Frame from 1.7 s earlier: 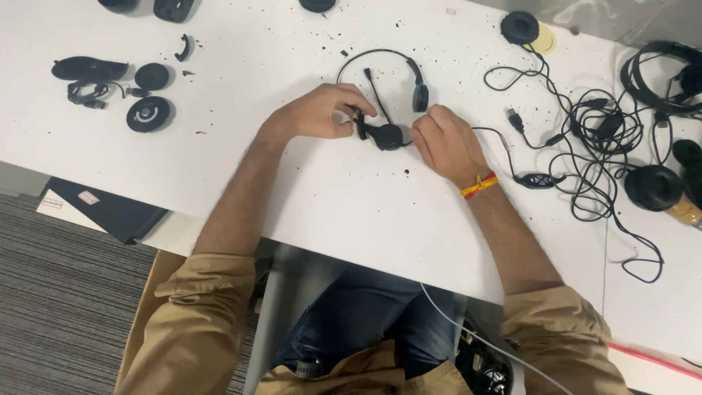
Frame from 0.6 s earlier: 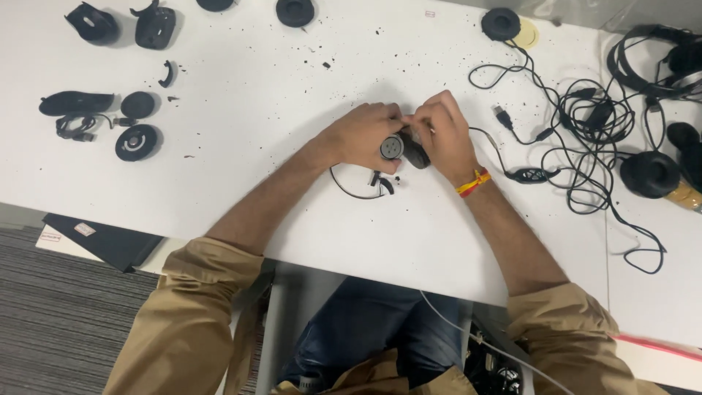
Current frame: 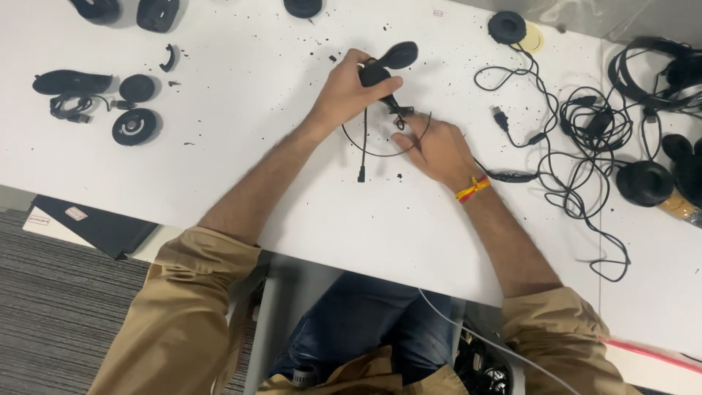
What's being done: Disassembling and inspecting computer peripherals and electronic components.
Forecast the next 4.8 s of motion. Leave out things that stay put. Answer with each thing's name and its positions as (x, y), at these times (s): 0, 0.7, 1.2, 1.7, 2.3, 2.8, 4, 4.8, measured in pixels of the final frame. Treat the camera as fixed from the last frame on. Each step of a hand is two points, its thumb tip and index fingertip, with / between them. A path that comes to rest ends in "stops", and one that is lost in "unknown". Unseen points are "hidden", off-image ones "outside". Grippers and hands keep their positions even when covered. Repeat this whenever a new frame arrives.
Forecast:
black wired headset with boom microphone: (378, 86) (347, 90) (377, 143) (353, 92) (308, 70) (349, 128) (286, 27) (197, 7)
left hand: (400, 91)/(376, 66) (361, 82)/(344, 60) (383, 116)/(389, 123) (353, 68)/(352, 68) (300, 39)/(297, 42) (355, 94)/(356, 86) outside/(257, 22) outside
right hand: (405, 131)/(404, 119) (397, 130)/(403, 126) (405, 111)/(409, 108) (378, 127)/(376, 122) (384, 154)/(370, 129) (359, 134)/(348, 107) (410, 112)/(411, 111) unknown

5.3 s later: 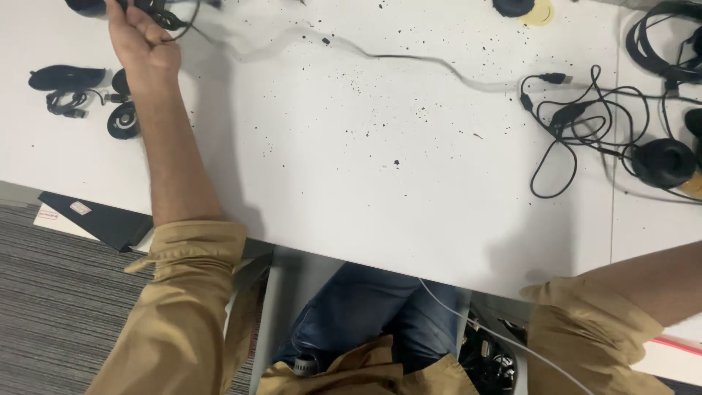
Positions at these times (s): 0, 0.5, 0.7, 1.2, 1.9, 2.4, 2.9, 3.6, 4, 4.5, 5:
black wired headset with boom microphone: (162, 11) (294, 52) (324, 84) (333, 78) (332, 72) (344, 86) (358, 79) (373, 74) (375, 77) (380, 73) (383, 73)
left hand: outside/(127, 12) (261, 3)/(253, 20) (309, 37)/(283, 63) (319, 118)/(314, 83) (328, 142)/(333, 132) (339, 141)/(330, 131) (345, 126)/(347, 117) (366, 107)/(363, 86) (368, 111)/(362, 95) (357, 111)/(362, 94) (357, 105)/(359, 98)

